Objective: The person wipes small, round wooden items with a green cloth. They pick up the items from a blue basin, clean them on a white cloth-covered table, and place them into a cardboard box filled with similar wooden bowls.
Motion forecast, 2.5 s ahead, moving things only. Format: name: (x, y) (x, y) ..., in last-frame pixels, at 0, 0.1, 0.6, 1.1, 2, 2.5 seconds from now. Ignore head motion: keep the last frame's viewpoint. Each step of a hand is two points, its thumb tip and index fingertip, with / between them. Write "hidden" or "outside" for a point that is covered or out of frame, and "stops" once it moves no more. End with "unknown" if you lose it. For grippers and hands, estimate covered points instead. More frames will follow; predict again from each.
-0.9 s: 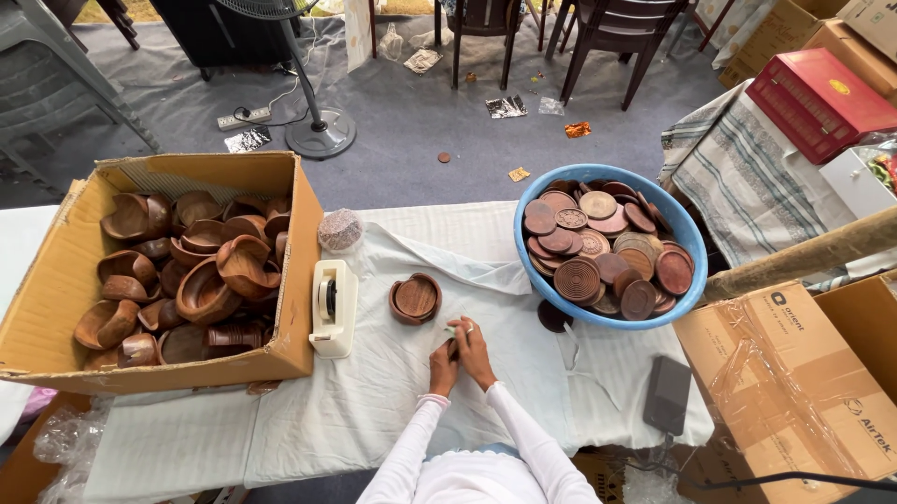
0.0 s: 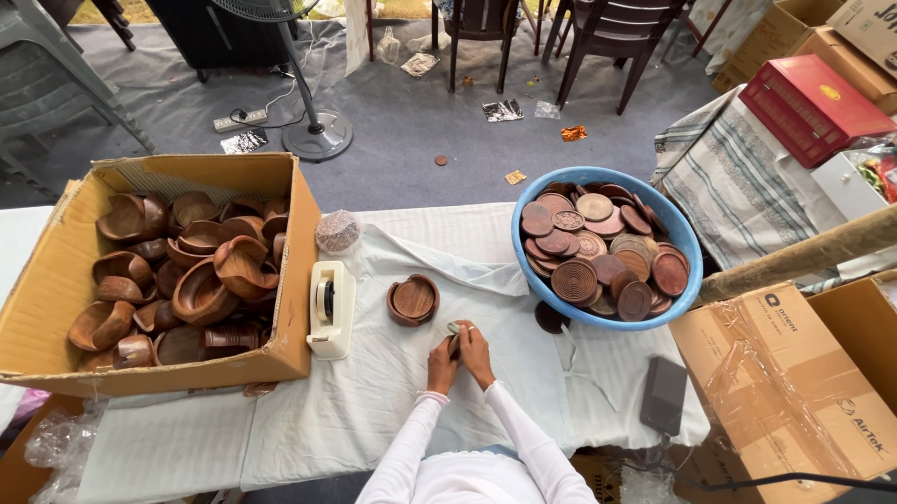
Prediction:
round wooden coaster: (453, 346) (453, 345) (456, 342) (452, 339) (438, 331) (454, 369)
left hand: (460, 348)/(458, 337) (457, 343)/(454, 339) (461, 347)/(463, 330) (462, 343)/(458, 332) (425, 321)/(425, 318) (449, 329)/(458, 341)
right hand: (463, 324)/(455, 321) (448, 337)/(442, 328) (477, 323)/(466, 322) (471, 322)/(461, 316) (457, 335)/(477, 312) (462, 326)/(448, 330)

